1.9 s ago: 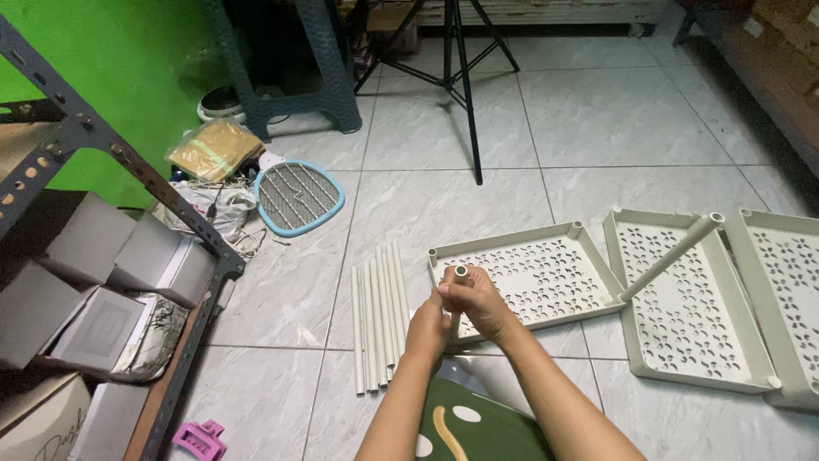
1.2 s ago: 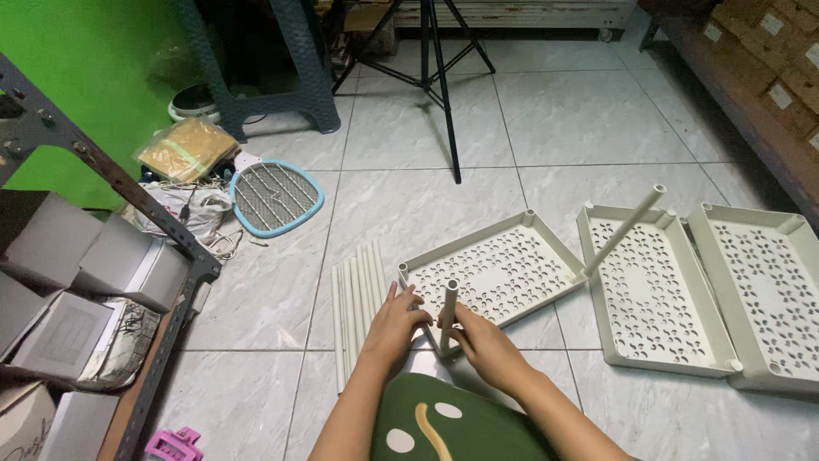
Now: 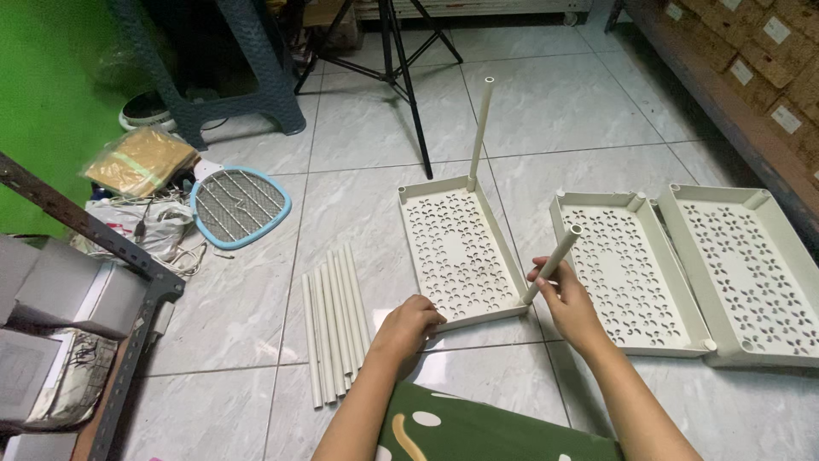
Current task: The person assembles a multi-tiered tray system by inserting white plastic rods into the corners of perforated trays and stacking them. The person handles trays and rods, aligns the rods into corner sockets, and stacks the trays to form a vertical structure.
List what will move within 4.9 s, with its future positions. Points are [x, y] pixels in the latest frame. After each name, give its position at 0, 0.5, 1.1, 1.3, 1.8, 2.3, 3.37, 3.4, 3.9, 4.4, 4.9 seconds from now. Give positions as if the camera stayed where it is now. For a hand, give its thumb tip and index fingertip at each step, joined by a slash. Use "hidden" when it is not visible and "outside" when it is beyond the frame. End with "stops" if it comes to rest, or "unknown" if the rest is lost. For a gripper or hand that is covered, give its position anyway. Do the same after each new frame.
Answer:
white plastic rod: [358, 301] [358, 301] [358, 301] [358, 301] [350, 299] [354, 292] [474, 275] [474, 276] [442, 296] [442, 298] [448, 301]
left hand: [430, 328]/[442, 321] [442, 340]/[450, 324] [348, 336]/[340, 313] [355, 342]/[345, 315] [358, 342]/[346, 314] [361, 339]/[353, 315] [442, 313]/[435, 288] [442, 313]/[435, 288] [439, 315]/[435, 288] [445, 320]/[436, 284] [445, 323]/[436, 288]
right hand: [541, 282]/[539, 265] [554, 283]/[556, 264] [387, 318]/[391, 303] [374, 317]/[381, 304] [369, 314]/[382, 301] [379, 303]/[377, 299] [463, 300]/[470, 279] [463, 300]/[469, 280] [443, 318]/[447, 297] [452, 295]/[454, 284] [452, 264]/[455, 296]

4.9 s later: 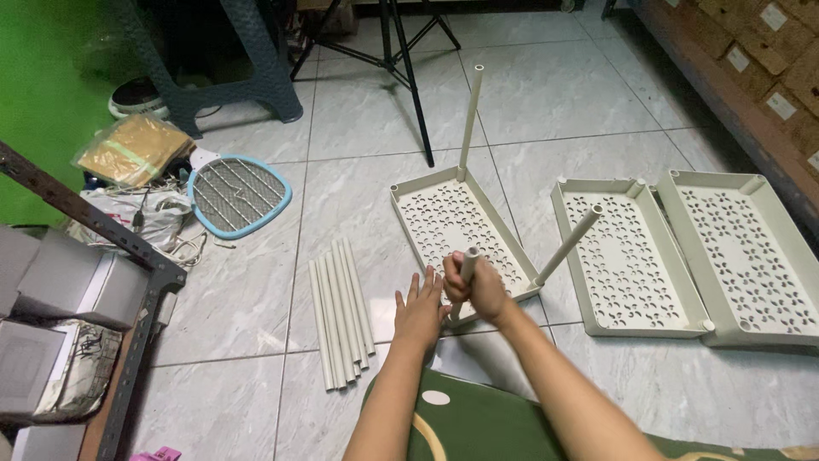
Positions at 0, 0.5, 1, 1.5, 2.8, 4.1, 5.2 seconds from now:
left hand: [447, 310]/[438, 275] [448, 309]/[438, 274] [445, 309]/[431, 271] [444, 309]/[432, 272] [447, 307]/[435, 271] [446, 310]/[436, 272] [429, 300]/[436, 294]
right hand: [458, 250]/[461, 282] [479, 267]/[454, 278] [473, 272]/[451, 288] [469, 252]/[467, 289] [486, 256]/[457, 282] [482, 253]/[461, 284] [456, 292]/[458, 279]

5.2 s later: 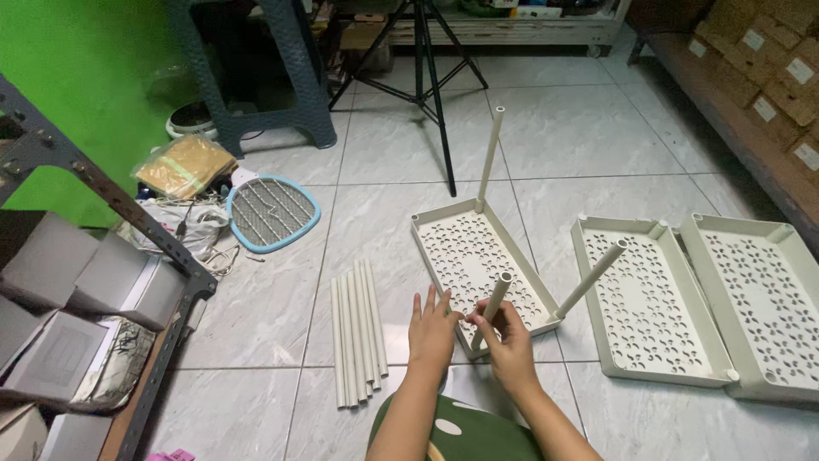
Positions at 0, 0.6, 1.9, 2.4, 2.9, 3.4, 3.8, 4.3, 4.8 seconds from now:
white perforated tray: [480, 271] [472, 281] [483, 287] [497, 284] [496, 282] [488, 278] stops
white plastic rod: [590, 279] [599, 243] [574, 206] [555, 182] [539, 170] [532, 169] stops
white plastic rod: [491, 311] [545, 312] [611, 285] [626, 238] [617, 220] [608, 218] stops
white plastic rod: [377, 319] [377, 319] [377, 319] [377, 319] [377, 319] [377, 319] [377, 319] [366, 320] [362, 300]
left hand: [449, 326]/[456, 320] [462, 331]/[478, 328] [434, 330]/[443, 325] [461, 348]/[461, 341] [448, 338]/[451, 334] [405, 320]/[401, 305] [360, 345]/[353, 328] [366, 340]/[357, 323] [366, 342]/[356, 323]
right hand: [477, 319]/[479, 306] [534, 322]/[530, 302] [500, 338]/[487, 323] [541, 324]/[524, 314] [541, 315]/[529, 306] [464, 305]/[464, 290] [395, 321]/[399, 309] [379, 329]/[387, 317] [378, 319]/[380, 305]

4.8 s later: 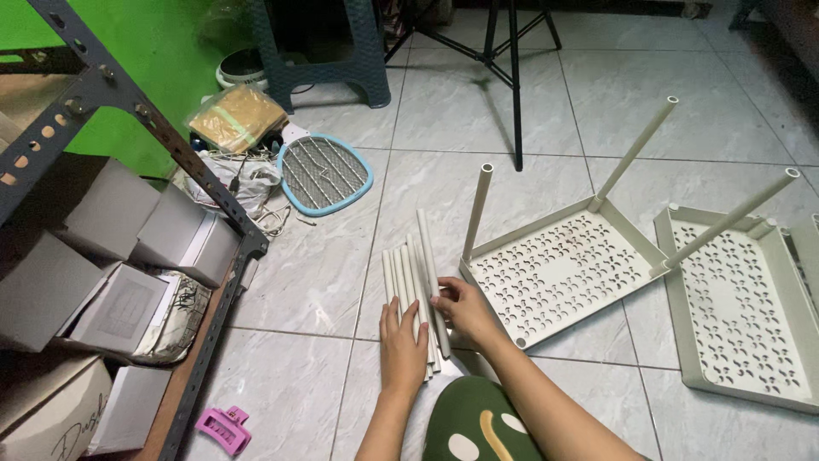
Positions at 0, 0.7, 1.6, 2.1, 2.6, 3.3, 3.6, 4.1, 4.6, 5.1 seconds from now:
white plastic rod: [434, 284] [523, 263] [575, 291] [554, 321] [566, 324] [558, 325] stops
left hand: [424, 323]/[414, 302] [483, 323]/[479, 297] [509, 336]/[505, 323] [507, 339]/[504, 323] [509, 339]/[503, 324] stops
right hand: [435, 300]/[436, 285] [505, 289]/[497, 265] [540, 315]/[543, 297] [533, 334]/[531, 319] [539, 313]/[536, 301] [525, 293]/[546, 312] [530, 283]/[535, 298] [531, 267]/[536, 296] [528, 281]/[536, 299] [536, 291]/[555, 301]

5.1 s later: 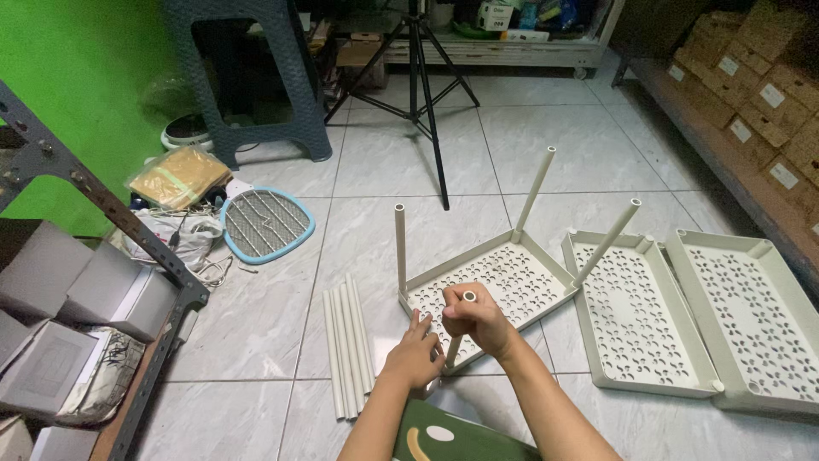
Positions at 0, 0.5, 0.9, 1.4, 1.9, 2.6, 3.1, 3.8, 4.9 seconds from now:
white perforated tray: [489, 295] [491, 290] [492, 293] [488, 293] [489, 293] [479, 292] [474, 307] [476, 308] [441, 312]
white plastic rod: [459, 330] [457, 332] [458, 332] [457, 332] [464, 333] [457, 331] [405, 315] stops
left hand: [442, 360]/[437, 351] [442, 359]/[436, 345] [441, 361]/[436, 348] [441, 360]/[436, 350] [458, 358]/[461, 346] [452, 356]/[455, 348] [415, 332]/[414, 324] [474, 336]/[411, 325] [756, 378]/[732, 342]
right hand: [451, 307]/[469, 315] [439, 314]/[448, 335] [442, 326]/[465, 335] [442, 327]/[448, 328] [453, 339]/[458, 337] [454, 343]/[453, 331] [508, 349]/[509, 341] [510, 350]/[510, 344] [779, 358]/[784, 336]

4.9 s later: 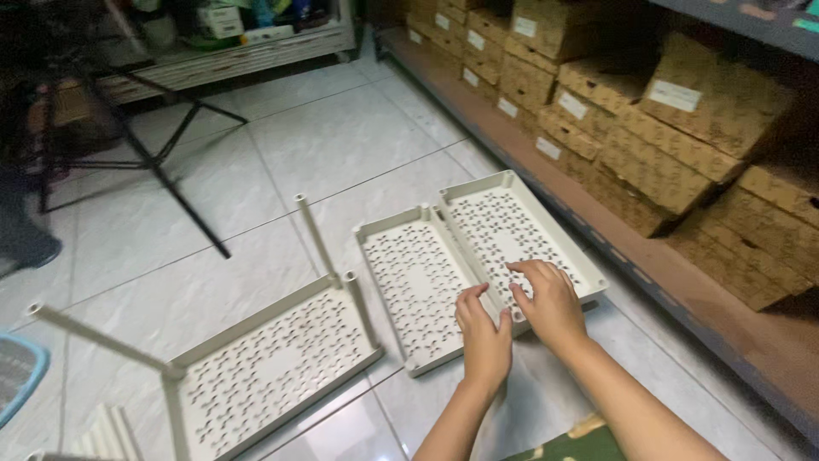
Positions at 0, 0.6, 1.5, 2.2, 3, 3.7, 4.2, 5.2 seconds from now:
white perforated tray: [514, 243] [506, 248] [480, 218] [346, 213] [228, 270] [214, 284] [177, 293] [164, 303]
left hand: [506, 313]/[483, 288] [500, 311]/[484, 277] [455, 308]/[427, 261] [336, 341]/[278, 280] [210, 387]/[161, 319] outside/[258, 437] [299, 427]/[266, 421] [292, 368]/[279, 356]
right hand: [513, 288]/[512, 267] [550, 291]/[572, 260] [580, 269]/[561, 236] [486, 247]/[459, 234] [376, 247]/[349, 247] [362, 247]/[352, 250] [340, 212]/[328, 213] [308, 251]/[294, 212]

